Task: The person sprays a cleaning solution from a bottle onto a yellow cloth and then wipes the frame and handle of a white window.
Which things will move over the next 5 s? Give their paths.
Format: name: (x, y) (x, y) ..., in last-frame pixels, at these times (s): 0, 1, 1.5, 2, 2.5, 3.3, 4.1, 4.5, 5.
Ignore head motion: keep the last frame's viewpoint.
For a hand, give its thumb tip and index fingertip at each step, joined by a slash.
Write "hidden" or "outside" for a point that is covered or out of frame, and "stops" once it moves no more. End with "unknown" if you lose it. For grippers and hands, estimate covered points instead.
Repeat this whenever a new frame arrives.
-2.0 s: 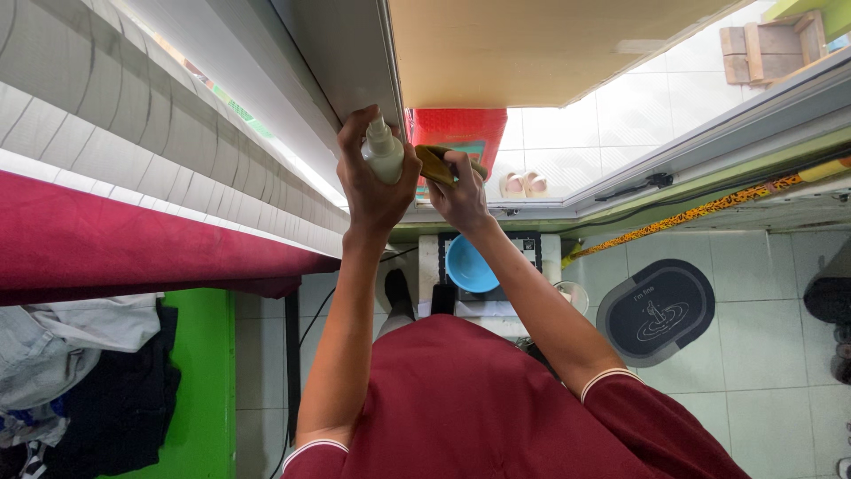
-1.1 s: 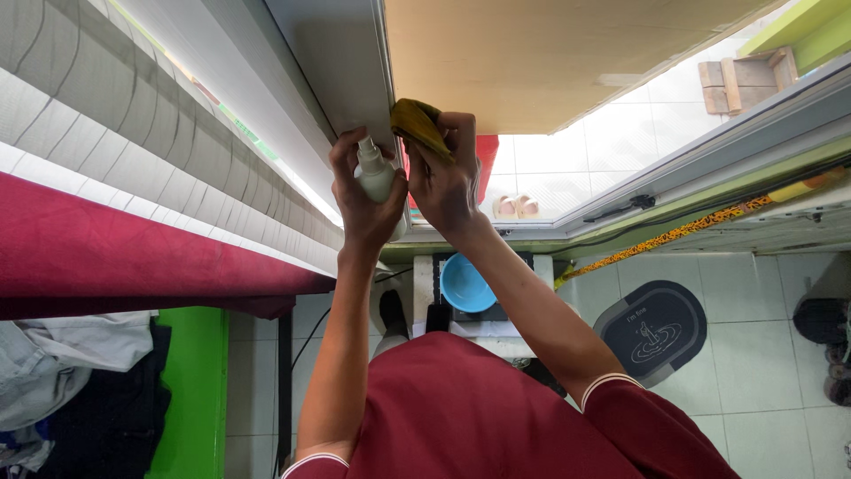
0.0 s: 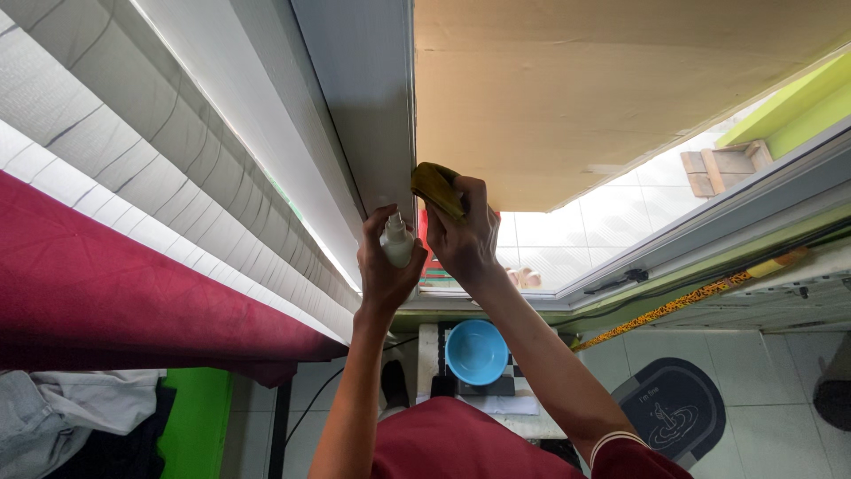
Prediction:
yellow cloth: (437, 188) (514, 211) (454, 220) (450, 229) (479, 181) (515, 222) (467, 207) (522, 225) (483, 222)
right hand: (432, 200)/(429, 187) (502, 213)/(502, 205) (446, 225)/(449, 217) (442, 239)/(442, 229) (471, 194)/(473, 184) (502, 216)/(510, 212) (458, 215)/(459, 204) (511, 220)/(514, 214) (477, 226)/(475, 217)

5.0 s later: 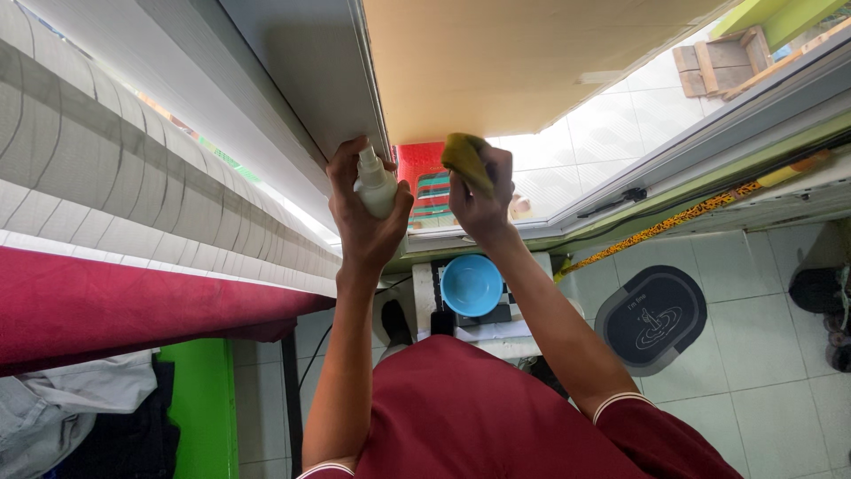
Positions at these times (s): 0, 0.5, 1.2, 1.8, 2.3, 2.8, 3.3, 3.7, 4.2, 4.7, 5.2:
white spray bottle: (376, 188) (372, 189) (366, 188) (364, 187) (368, 185) (368, 184) (374, 185) (413, 197) (427, 199) (446, 214) (456, 227)
yellow cloth: (467, 158) (441, 198) (417, 194) (459, 192) (417, 185) (471, 166) (534, 167) (513, 142) (487, 142) (613, 122) (643, 134)
left hand: (404, 183)/(362, 139) (398, 185)/(356, 141) (392, 184)/(349, 142) (391, 184)/(349, 140) (395, 183)/(350, 138) (396, 182)/(352, 138) (402, 184)/(361, 140) (440, 195)/(404, 151) (452, 195)/(415, 157) (469, 209)/(443, 172) (476, 222)/(455, 186)
right hand: (460, 164)/(457, 154) (430, 204)/(432, 191) (406, 205)/(404, 194) (447, 199)/(451, 188) (409, 198)/(403, 185) (461, 176)/(461, 167) (527, 161)/(534, 161) (502, 150)/(505, 145) (476, 154)/(486, 137) (595, 124)/(596, 122) (631, 131)/(628, 132)

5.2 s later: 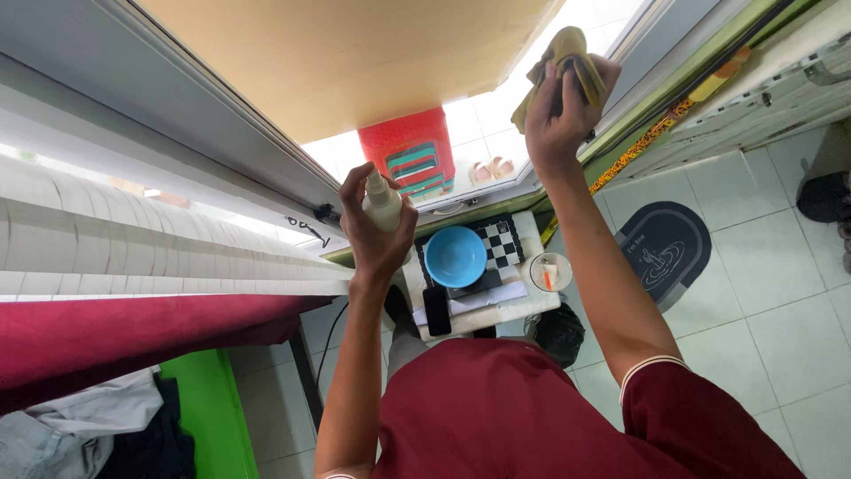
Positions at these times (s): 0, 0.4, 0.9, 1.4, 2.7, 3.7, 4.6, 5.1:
white spray bottle: (383, 206) (413, 201) (410, 189) (396, 186) (391, 194) (370, 201) (391, 184) (393, 186)
yellow cloth: (564, 69) (539, 102) (542, 111) (514, 113) (528, 111) (416, 140) (536, 94) (541, 95)
left hand: (407, 197)/(368, 164) (433, 198)/(408, 166) (429, 183)/(393, 157) (415, 176)/(378, 151) (408, 184)/(366, 161) (388, 192)/(340, 169) (411, 173)/(370, 146) (414, 178)/(374, 149)
right hand: (549, 69)/(549, 70) (520, 103)/(529, 93) (529, 111)/(537, 110) (504, 109)/(517, 103) (506, 128)/(512, 116) (406, 173)/(410, 174) (518, 116)/(510, 105) (528, 112)/(529, 99)

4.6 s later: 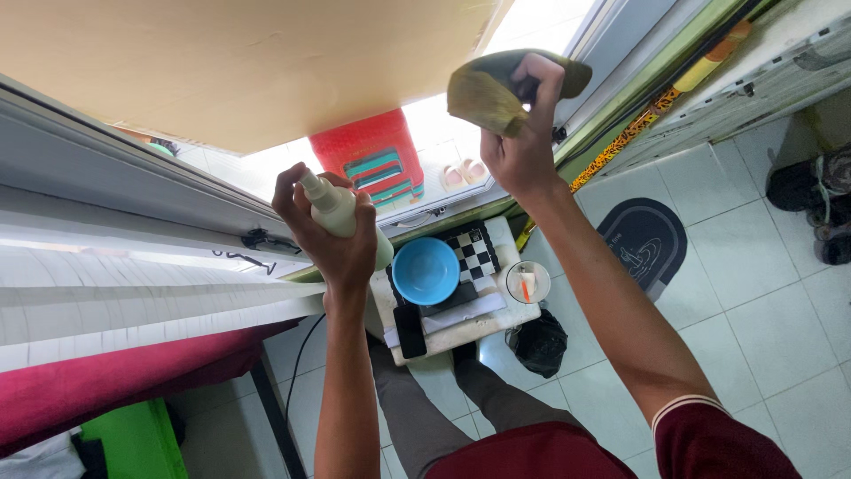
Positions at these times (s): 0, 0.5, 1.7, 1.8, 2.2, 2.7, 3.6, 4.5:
white spray bottle: (335, 210) (337, 212) (340, 200) (339, 202) (337, 193) (345, 182) (370, 158) (370, 157)
yellow cloth: (505, 87) (512, 87) (534, 91) (521, 92) (430, 120) (410, 134) (549, 94) (446, 136)
left hand: (361, 193)/(299, 165) (365, 199)/(305, 167) (369, 189)/(313, 153) (368, 188)/(310, 152) (365, 183)/(307, 142) (372, 173)/(320, 132) (395, 152)/(358, 101) (397, 160)/(363, 104)
right hand: (486, 114)/(476, 101) (498, 108)/(498, 92) (515, 102)/(537, 74) (501, 104)/(512, 84) (419, 140)/(417, 119) (399, 159)/(397, 136) (525, 104)/(541, 86) (428, 144)/(449, 133)

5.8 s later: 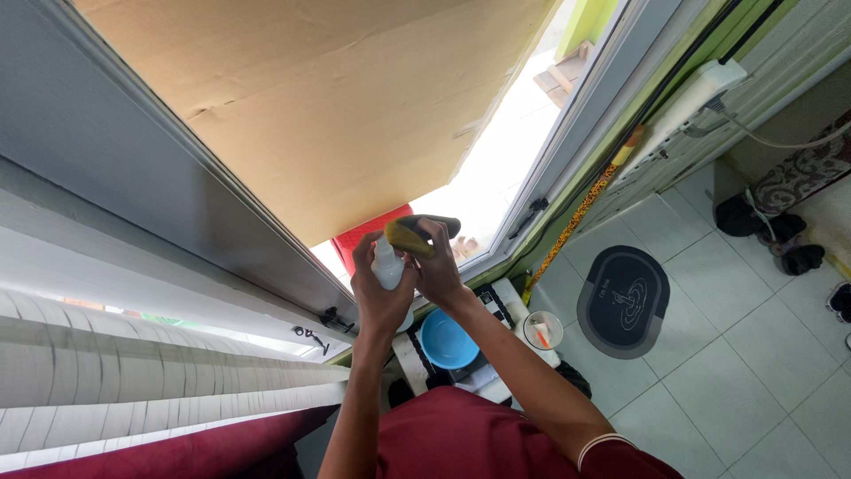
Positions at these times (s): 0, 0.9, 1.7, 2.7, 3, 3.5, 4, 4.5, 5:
white spray bottle: (387, 267) (394, 271) (410, 269) (480, 277) (508, 311) (513, 361) (525, 390) (584, 456) outside
yellow cloth: (416, 233) (432, 225) (486, 197) (516, 274) (539, 314) (549, 371) (567, 398) (620, 456) outside
left hand: (409, 261)/(376, 229) (415, 269)/(385, 234) (430, 271)/(405, 235) (496, 286)/(488, 243) (524, 327)/(521, 275) (530, 380)/(536, 346) (541, 407)/(553, 382) outside/(611, 445) outside
right hand: (399, 251)/(396, 235) (419, 240)/(414, 228) (475, 197)/(493, 184) (511, 283)/(517, 264) (535, 317)/(537, 302) (538, 368)/(534, 363) (553, 402)/(558, 396) (626, 467)/(620, 455) outside

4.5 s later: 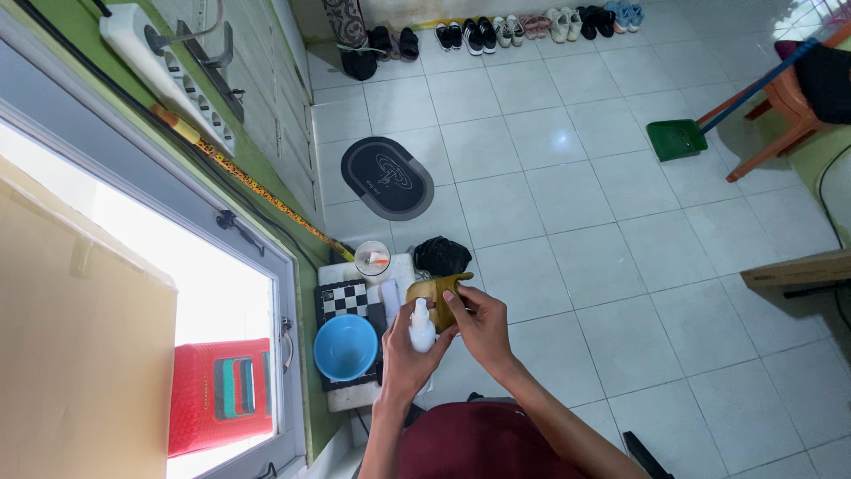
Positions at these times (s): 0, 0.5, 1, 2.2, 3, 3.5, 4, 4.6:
white spray bottle: (422, 330) (483, 324) (507, 326) (534, 318) (493, 335) (452, 381) (385, 400) (387, 375)
yellow cloth: (437, 297) (512, 295) (544, 309) (570, 306) (543, 314) (496, 347) (426, 371) (425, 330)
left hand: (455, 331)/(424, 301) (503, 325)/(487, 298) (527, 323)/(514, 303) (553, 317)/(544, 295) (508, 330)/(495, 311) (467, 368)/(446, 357) (402, 384)/(379, 377) (405, 357)/(384, 354)
right hand: (448, 295)/(443, 292) (521, 291)/(524, 288) (555, 316)/(545, 301) (585, 306)/(580, 292) (568, 293)/(559, 287) (524, 338)/(515, 332) (456, 364)/(448, 362) (446, 304)/(435, 305)

